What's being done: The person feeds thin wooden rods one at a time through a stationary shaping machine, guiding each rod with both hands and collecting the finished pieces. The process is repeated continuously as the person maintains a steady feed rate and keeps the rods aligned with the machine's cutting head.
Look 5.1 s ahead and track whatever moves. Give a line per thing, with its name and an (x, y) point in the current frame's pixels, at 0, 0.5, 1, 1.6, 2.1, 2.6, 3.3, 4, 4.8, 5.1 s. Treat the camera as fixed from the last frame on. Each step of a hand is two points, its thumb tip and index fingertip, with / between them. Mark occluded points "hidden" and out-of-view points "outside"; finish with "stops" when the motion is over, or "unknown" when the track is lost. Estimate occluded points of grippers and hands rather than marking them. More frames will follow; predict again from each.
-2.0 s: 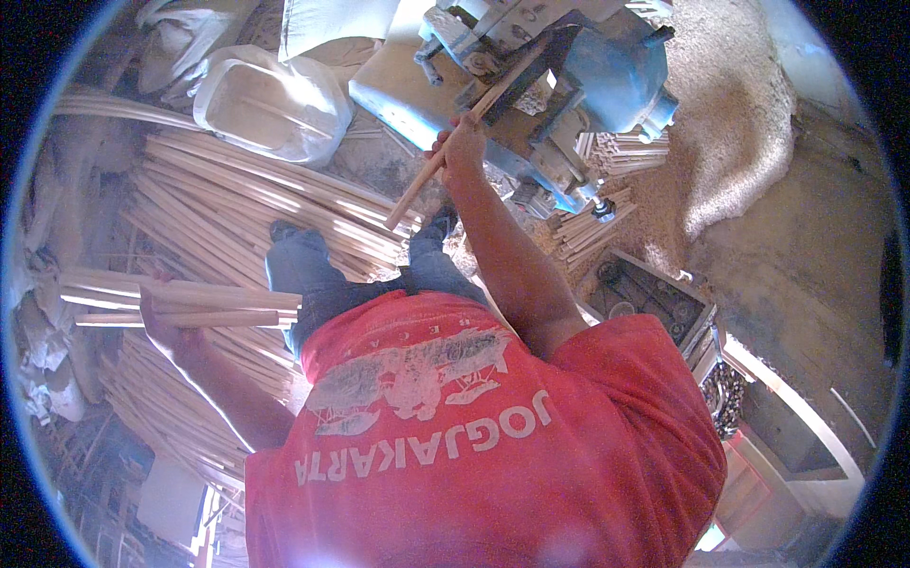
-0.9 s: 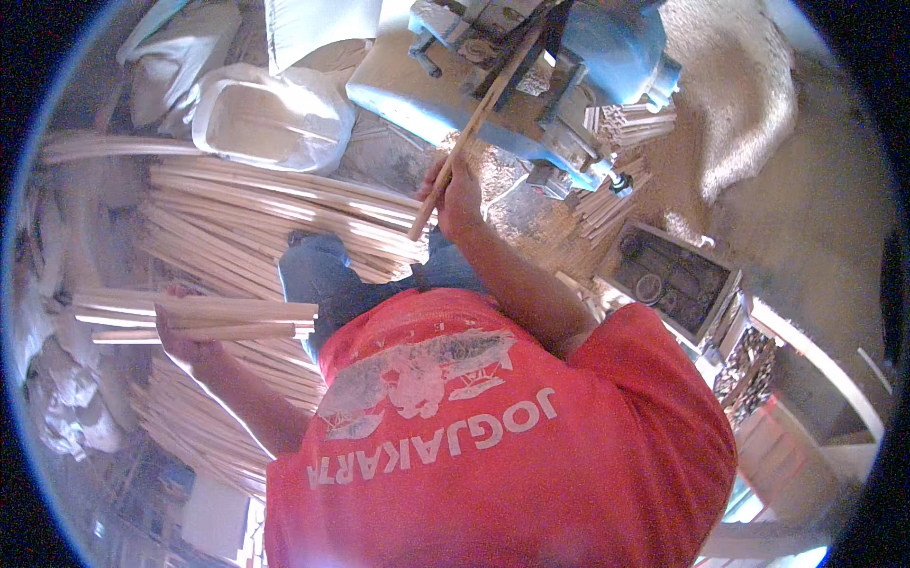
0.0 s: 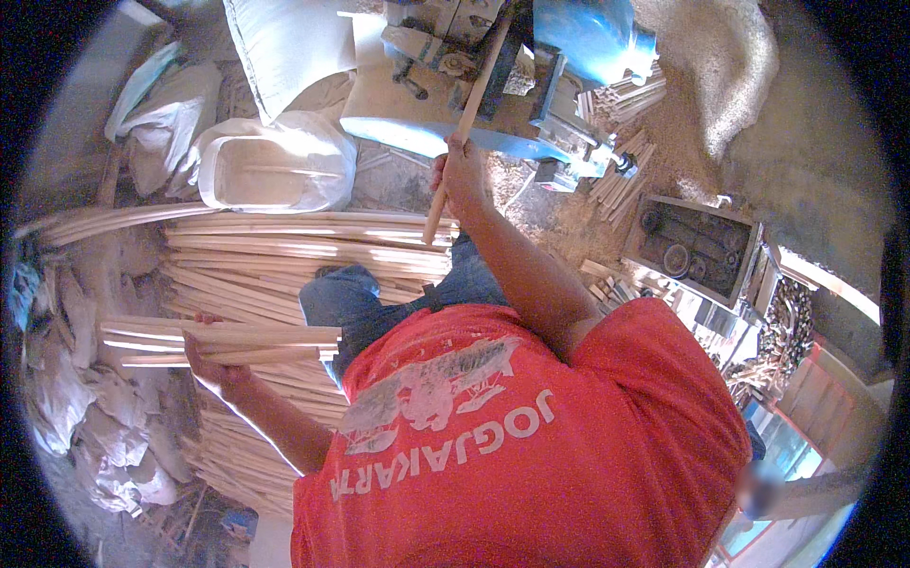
bundle of wooden rods: (223, 342) (222, 337) (219, 336) (230, 339) (233, 346) (245, 348) (256, 353) (243, 331) (302, 327) (294, 327)
thin wooden rod: (466, 121) (468, 111) (470, 101) (470, 106) (471, 100) (470, 96) (440, 78) (490, 84) (469, 69) (463, 74)
left hand: (188, 333)/(198, 318) (188, 325)/(195, 311) (199, 337)/(190, 316) (189, 339)/(198, 316) (191, 349)/(198, 326) (205, 353)/(202, 334) (206, 370)/(206, 348) (193, 334)/(203, 305) (250, 328)/(254, 305) (256, 313)/(245, 291)
right hand: (454, 134)/(446, 144) (450, 144)/(436, 154) (415, 179)/(453, 143) (421, 230)/(427, 187) (425, 219)/(432, 171) (426, 210)/(434, 163) (397, 178)/(394, 119) (432, 172)/(483, 109) (425, 129)/(465, 77) (426, 125)/(463, 78)

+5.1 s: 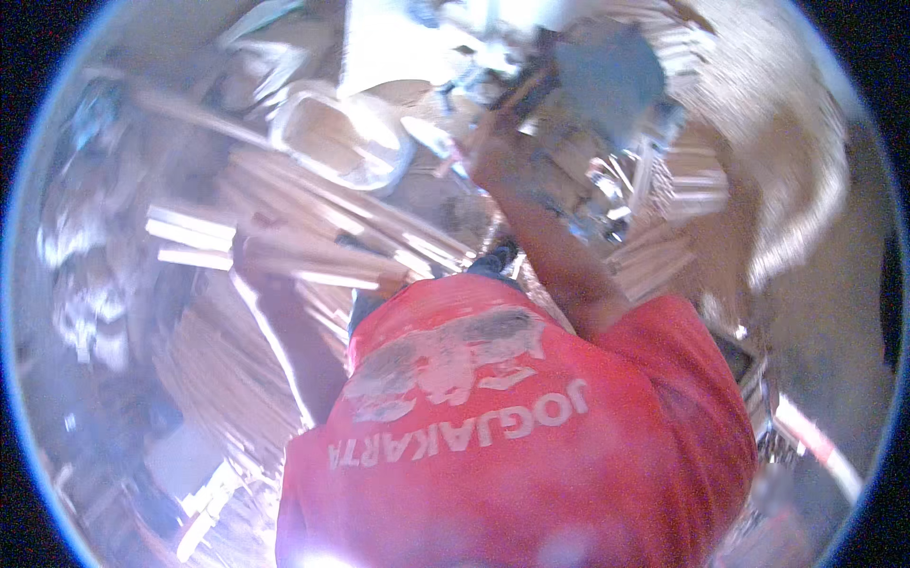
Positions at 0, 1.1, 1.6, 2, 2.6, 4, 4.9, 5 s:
bundle of wooden rods: (273, 254) (301, 232) (298, 232) (294, 236) (297, 239) stops
thin wooden rod: (500, 109) (519, 96) (521, 91) (516, 96) (522, 88) stops
left hand: (249, 228)/(253, 211) (263, 204)/(284, 196) (263, 206)/(282, 199) (263, 209)/(280, 201) (262, 216)/(276, 206) stops
right hand: (452, 143)/(500, 113) (456, 122)/(517, 97) (432, 165)/(493, 120) (442, 152)/(497, 111) (456, 146)/(501, 110) (466, 124)/(512, 97) stops

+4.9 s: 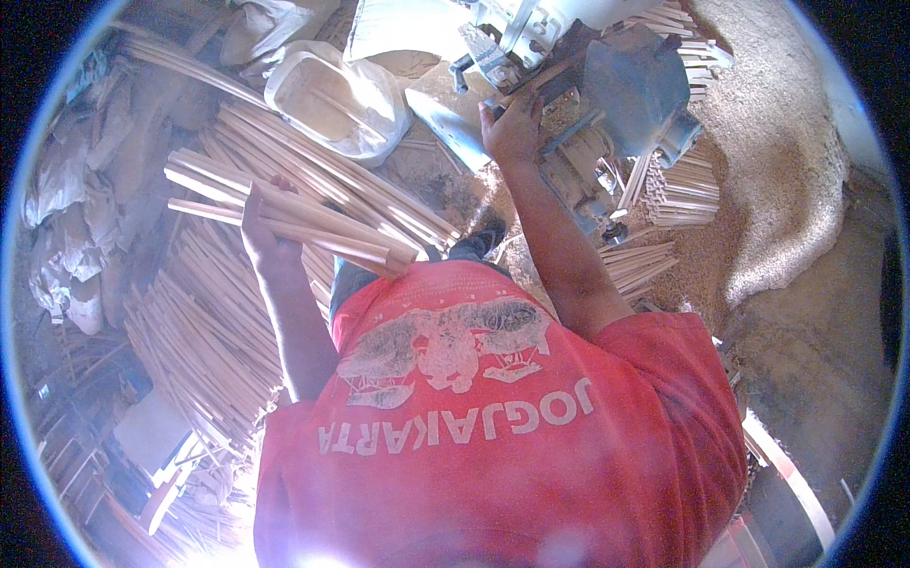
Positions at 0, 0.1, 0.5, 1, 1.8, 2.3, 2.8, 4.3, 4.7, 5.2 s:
bundle of wooden rods: (289, 217) (289, 216) (289, 217) (290, 217) (289, 216) (289, 215) (289, 213) (283, 188) (255, 167) (265, 161)
thin wooden rod: hidden hidden hidden hidden hidden hidden hidden (397, 88) (500, 102) (480, 161)
left hand: (253, 188)/(266, 183) (253, 188)/(266, 183) (253, 188)/(266, 181) (254, 188)/(267, 181) (254, 186)/(267, 182) (254, 185)/(269, 179) (254, 184)/(270, 177) (287, 161)/(296, 151) (242, 148)/(255, 137) (255, 134)/(269, 128)
right hand: (481, 105)/(536, 85) (482, 104)/(536, 84) (481, 107)/(535, 84) (481, 107)/(534, 84) (481, 107)/(535, 88) (482, 104)/(536, 85) (484, 102)/(542, 85) (405, 141)/(415, 137) (443, 161)/(444, 189) (451, 185)/(428, 208)

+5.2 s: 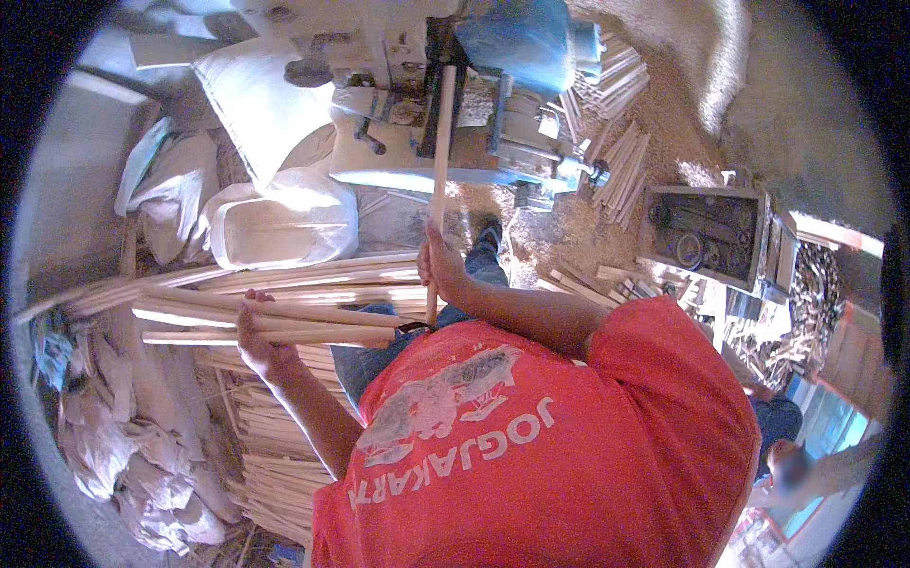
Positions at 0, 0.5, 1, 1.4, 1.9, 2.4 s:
bundle of wooden rods: (267, 321) (267, 326) (276, 336) (278, 338) stops
thin wooden rod: (439, 187) (438, 190) (440, 182) (439, 177) (438, 168) (430, 166)
left hand: (241, 306)/(249, 292) (239, 313)/(247, 296) (245, 326)/(253, 307) (249, 330)/(257, 314) (254, 332)/(262, 316) (257, 328)/(265, 312)
right hand: (432, 225)/(428, 257) (438, 213)/(420, 241) (444, 198)/(420, 221) (443, 190)/(424, 212) (438, 182)/(424, 200) (424, 171)/(416, 185)

